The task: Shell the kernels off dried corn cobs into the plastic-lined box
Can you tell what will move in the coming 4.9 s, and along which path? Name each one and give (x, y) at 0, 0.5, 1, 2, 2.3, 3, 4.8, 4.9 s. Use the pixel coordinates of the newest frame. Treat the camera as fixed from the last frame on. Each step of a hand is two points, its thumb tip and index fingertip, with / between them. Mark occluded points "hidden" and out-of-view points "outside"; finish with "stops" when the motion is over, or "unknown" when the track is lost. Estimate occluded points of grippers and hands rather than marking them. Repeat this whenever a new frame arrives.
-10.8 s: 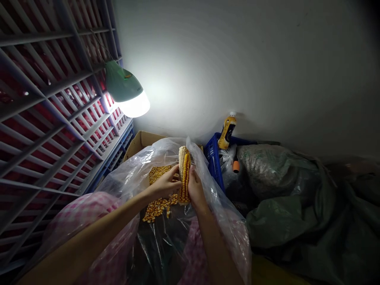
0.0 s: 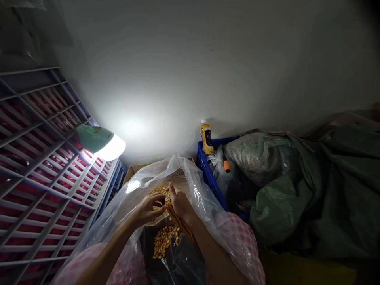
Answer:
left hand: (167, 207)/(170, 203) (164, 206)/(163, 211) (167, 210)/(158, 216) (168, 206)/(171, 208) (171, 209)/(173, 204) (162, 201)/(162, 201) (167, 210)/(167, 205) (166, 207)/(167, 204)
right hand: (171, 182)/(165, 190) (173, 183)/(160, 198) unknown

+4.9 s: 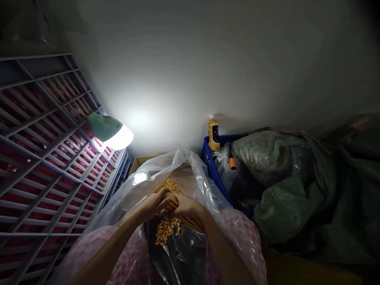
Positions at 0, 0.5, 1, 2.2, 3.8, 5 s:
left hand: (170, 198)/(171, 195) (168, 196)/(171, 196) (166, 191)/(171, 188) (166, 193)/(171, 188) (167, 195)/(170, 186) (171, 198)/(171, 193)
right hand: (167, 222)/(164, 203) (168, 221)/(163, 204) (165, 216)/(162, 201) (164, 211)/(162, 204) (178, 180)/(161, 204) unknown

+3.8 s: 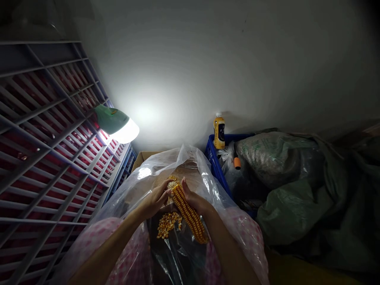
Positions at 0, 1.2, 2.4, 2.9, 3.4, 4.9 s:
dried yellow corn cob: (188, 212) (188, 213) (187, 210) (184, 209) (179, 203) (178, 212)
left hand: (173, 190)/(174, 182) (176, 194)/(175, 188) (174, 188)/(174, 177) (176, 189)/(173, 175) (178, 190)/(181, 184) (175, 189)/(184, 197)

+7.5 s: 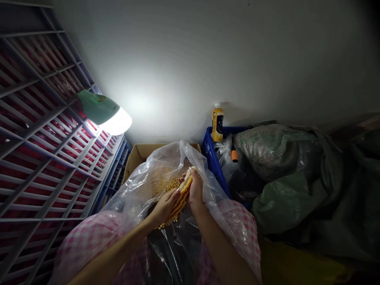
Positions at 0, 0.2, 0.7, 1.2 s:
left hand: (181, 190)/(185, 197) (178, 187)/(185, 194) (182, 191)/(185, 205) (183, 194)/(183, 201)

